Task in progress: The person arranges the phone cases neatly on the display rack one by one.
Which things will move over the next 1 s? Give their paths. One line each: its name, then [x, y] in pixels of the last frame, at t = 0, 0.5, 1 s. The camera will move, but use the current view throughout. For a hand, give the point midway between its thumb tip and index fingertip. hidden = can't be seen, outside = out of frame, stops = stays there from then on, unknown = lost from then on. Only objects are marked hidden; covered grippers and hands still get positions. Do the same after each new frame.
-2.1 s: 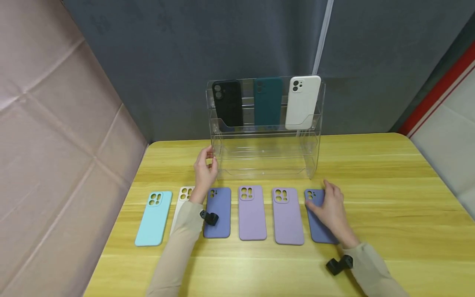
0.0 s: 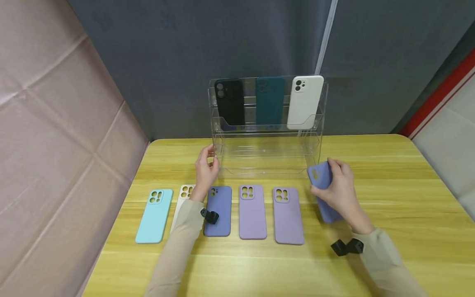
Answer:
periwinkle blue phone case: [325, 192] [306, 172] [283, 158]
right hand: [323, 173] [307, 153] [281, 140]

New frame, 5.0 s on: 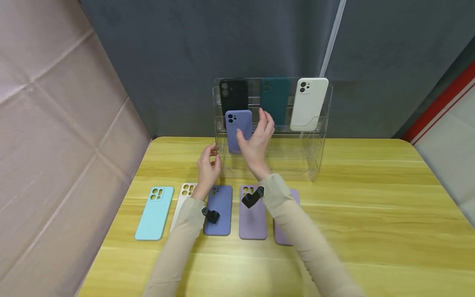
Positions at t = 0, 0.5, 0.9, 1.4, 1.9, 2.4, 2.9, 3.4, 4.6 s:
lilac phone case: [287, 217] [287, 217] [287, 217] [287, 217] [287, 217] [287, 217] [287, 217] [290, 217] [288, 205]
right hand: [250, 118] [261, 133] [268, 145] [277, 164] [284, 187] [286, 197] [284, 197] [283, 199] [283, 187]

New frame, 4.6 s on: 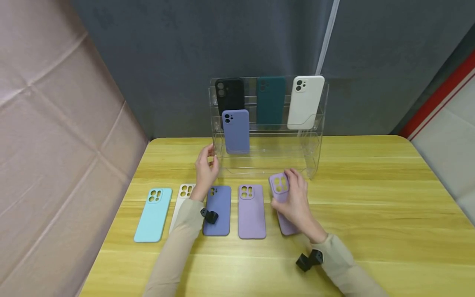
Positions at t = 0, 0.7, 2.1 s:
lilac phone case: [286, 204] [286, 188] [273, 132]
right hand: [281, 186] [283, 170] [270, 113]

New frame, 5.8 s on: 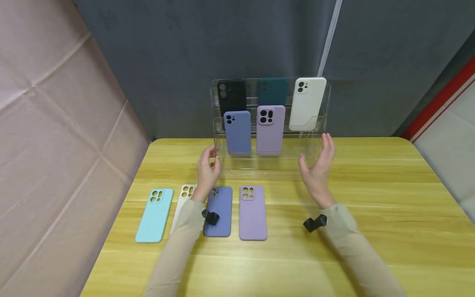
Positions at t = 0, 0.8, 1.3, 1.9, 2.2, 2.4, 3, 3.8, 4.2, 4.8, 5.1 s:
left hand: [215, 152] [215, 152] [215, 152] [214, 153] [203, 158] [196, 163] [175, 177] [164, 191] [163, 194] [165, 192] [168, 187]
right hand: [314, 144] [323, 152] stops

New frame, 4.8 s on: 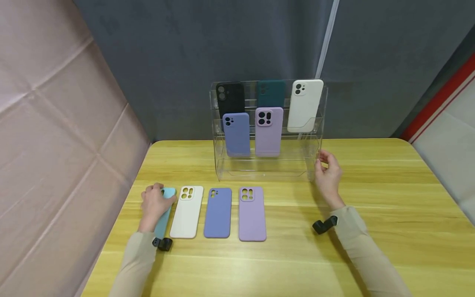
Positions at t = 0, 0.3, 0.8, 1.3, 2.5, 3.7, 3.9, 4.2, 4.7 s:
turquoise phone case: [158, 214] [161, 210] [175, 204] [190, 199] [233, 178] [288, 142] [292, 132] [297, 124] [301, 118]
left hand: [165, 193] [168, 188] [182, 182] [199, 178] [240, 158] [297, 117] [303, 109] [309, 99] [313, 94]

